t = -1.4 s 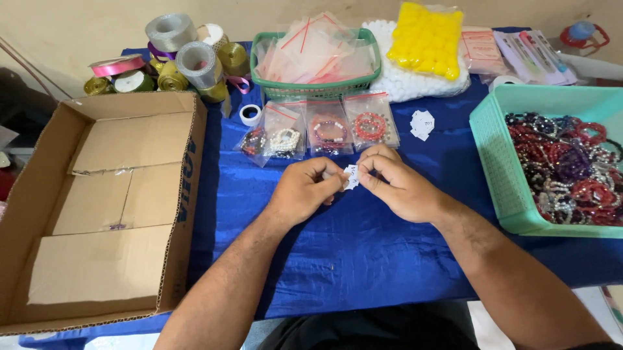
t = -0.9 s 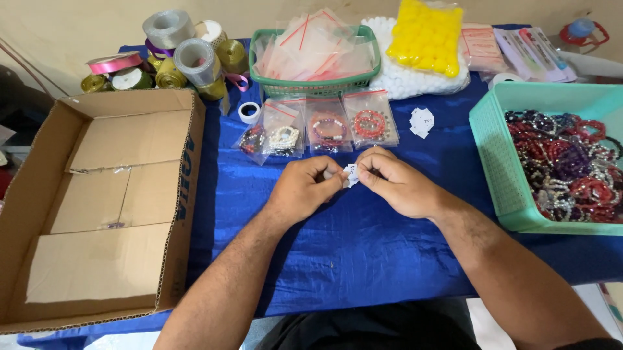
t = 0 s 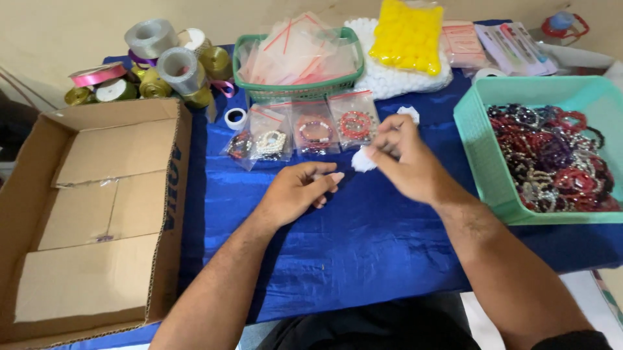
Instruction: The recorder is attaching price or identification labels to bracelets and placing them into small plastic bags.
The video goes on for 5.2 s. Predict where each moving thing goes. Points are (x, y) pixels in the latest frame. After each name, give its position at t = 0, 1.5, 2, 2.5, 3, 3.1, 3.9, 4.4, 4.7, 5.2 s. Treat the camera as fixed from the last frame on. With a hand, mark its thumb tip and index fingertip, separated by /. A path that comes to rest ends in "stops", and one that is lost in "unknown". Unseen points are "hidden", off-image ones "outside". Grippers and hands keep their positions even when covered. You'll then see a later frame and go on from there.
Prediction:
small stack of white labels: (364, 159) hidden (416, 148) stops
zip bag with red bead bracelets: (354, 121) (361, 131) (321, 165) (328, 185) (331, 187) (331, 187) (324, 180) (325, 187) stops
white sticker label: hidden hidden (338, 184) (346, 166) (345, 161) (346, 162) (341, 167) (342, 166) stops
left hand: (335, 179)/(337, 169) (331, 177)/(335, 172) (309, 147)/(318, 139) (324, 162)/(324, 160) (328, 163)/(329, 160) (330, 164)/(330, 162) (332, 171)/(320, 158) (335, 172)/(324, 159) (332, 171)/(336, 165) (327, 160)/(336, 164)
right hand: (370, 155)/(380, 133) (380, 147)/(388, 127) (342, 201)/(353, 182) (359, 168)/(360, 166) (356, 163)/(356, 160) (355, 164)/(356, 160) (357, 162)/(359, 154) (352, 165)/(351, 165) stops

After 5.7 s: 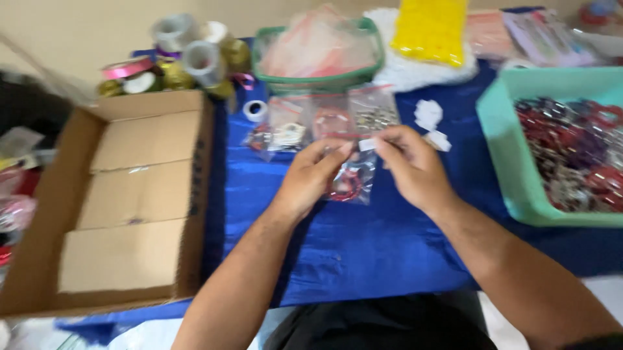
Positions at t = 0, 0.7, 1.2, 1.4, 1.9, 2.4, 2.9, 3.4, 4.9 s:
small stack of white labels: (438, 141) (438, 141) (438, 141) (438, 141) (438, 141) (435, 144) (385, 149) (384, 147) (386, 155)
zip bag with red bead bracelets: (348, 173) (117, 184) (119, 206) (111, 211) (118, 219) stops
white sticker label: (368, 145) (151, 152) (138, 184) (138, 188) (140, 198) stops
left hand: (346, 148)/(354, 150) (126, 147)/(140, 150) (129, 192)/(91, 182) (131, 176)/(79, 165) (373, 112)/(355, 118) (381, 155)/(371, 146) (376, 150)/(384, 154) (368, 143)/(378, 151) (369, 149)/(376, 158)
right hand: (379, 146)/(375, 142) (387, 141)/(379, 146) (386, 141)/(381, 149) (407, 123)/(405, 136) (440, 122)/(444, 116) (437, 134)/(451, 133) (395, 146)/(393, 144) (394, 147)/(389, 136) (391, 150)/(398, 149)

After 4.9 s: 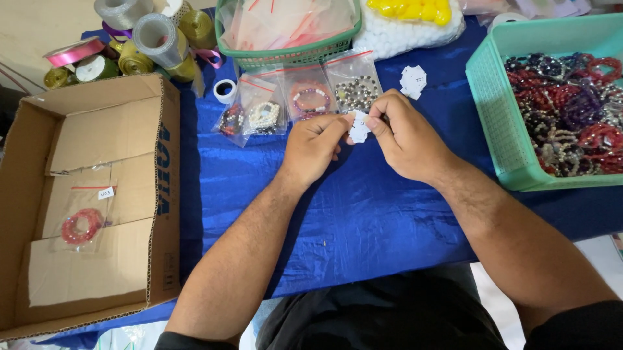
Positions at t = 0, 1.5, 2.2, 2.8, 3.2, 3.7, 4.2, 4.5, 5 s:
small stack of white labels: (358, 126) (359, 124) (412, 114) (416, 114) stops
zip bag with black and silver bead bracelets: (354, 87) (354, 87) (354, 87) (354, 87) (359, 90) (339, 127) (346, 138) stops
white sticker label: hidden (371, 92) (379, 84) (385, 78) (389, 69) (358, 117) (365, 112) stops
left hand: (346, 122)/(355, 130) (347, 119)/(356, 129) (355, 131)/(353, 126) (353, 133)/(351, 125) (350, 121)/(346, 112) (337, 111)/(343, 109) (349, 127)/(353, 124) (349, 125)/(361, 115) (350, 125)/(364, 112)
right hand: (368, 121)/(375, 118) (367, 120)/(383, 97) (417, 109)/(439, 78) (372, 103)/(397, 80) (376, 97)/(399, 76) (360, 128)/(370, 120) (377, 111)/(372, 107) (377, 110)/(371, 108) (368, 111)/(371, 112)

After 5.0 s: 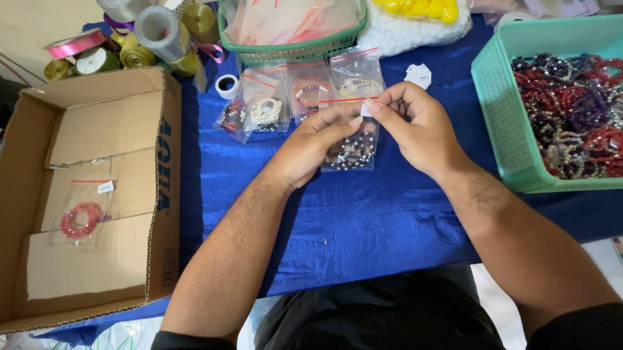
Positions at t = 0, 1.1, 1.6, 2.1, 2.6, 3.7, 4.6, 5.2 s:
small stack of white labels: (424, 111) (424, 111) (424, 111) (424, 111) (424, 111) (424, 111) (426, 124) (370, 132)
zip bag with black and silver bead bracelets: (349, 137) (346, 131) (346, 133) (344, 142) (327, 104) (63, 253) (70, 247) (70, 247)
white sticker label: (368, 109) (365, 113) (364, 116) (364, 115) (344, 70) (90, 218) stops
left hand: (355, 121)/(369, 108) (355, 122)/(362, 119) (350, 121)/(361, 118) (351, 121)/(358, 123) (334, 73)/(339, 82) (91, 226)/(21, 197) (359, 147)/(335, 156) (366, 139)/(371, 132)
right hand: (373, 108)/(376, 108) (373, 109)/(370, 120) (379, 103)/(368, 119) (380, 101)/(375, 116) (411, 79)/(395, 93) (452, 72)/(441, 77) (425, 119)/(439, 112) (379, 127)/(381, 123)

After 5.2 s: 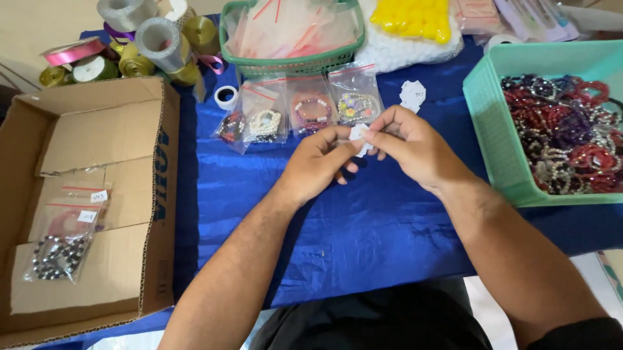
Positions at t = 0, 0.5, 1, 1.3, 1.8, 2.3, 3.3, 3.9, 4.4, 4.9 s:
small stack of white labels: (361, 139) (349, 139) (351, 143) stops
left hand: (358, 145)/(362, 140) (339, 139)/(347, 138) (340, 138)/(346, 141) (340, 145)/(346, 142) (340, 143)/(345, 144) (335, 147)/(346, 144) (336, 145)/(344, 144) (339, 147)/(346, 148) (341, 147)/(346, 146) (339, 146)/(346, 143)
right hand: (369, 135)/(372, 131) (356, 146)/(353, 126) (352, 155)/(354, 133) (353, 154)/(359, 144) (353, 155)/(358, 142) (357, 149)/(364, 139) (354, 153)/(359, 144) (357, 147)/(364, 140) stops

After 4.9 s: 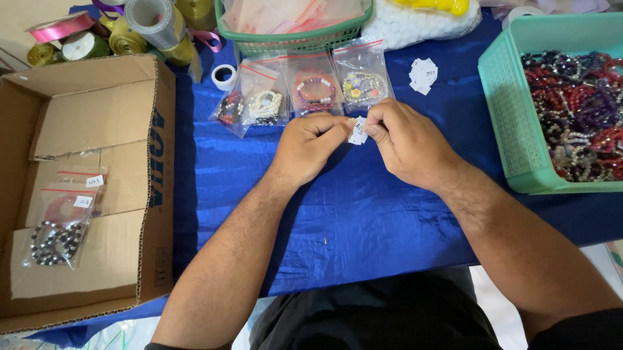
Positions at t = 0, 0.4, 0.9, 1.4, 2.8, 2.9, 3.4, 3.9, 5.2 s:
small stack of white labels: (358, 130) (357, 128) (363, 120) (425, 106) (433, 106) stops
zip bag with flower bead bracelets: (362, 78) (362, 78) (362, 78) (362, 78) (351, 108) (346, 122) (346, 134) stops
white sticker label: hidden (368, 115) (379, 95) hidden (364, 112) (364, 112) stops
left hand: (346, 128)/(354, 125) (346, 125)/(350, 123) (354, 125)/(362, 116) (360, 131)/(362, 124) (339, 107)/(342, 95) (335, 101)/(348, 106) (343, 114)/(357, 110) (348, 119)/(362, 118) (352, 121)/(358, 117)
right hand: (366, 129)/(374, 123) (378, 116)/(381, 114) (368, 123)/(388, 97) (429, 106)/(453, 75) (366, 118)/(394, 102) (354, 143)/(377, 117) (369, 111)/(376, 112) (368, 108)/(373, 110) (368, 114)/(387, 96)

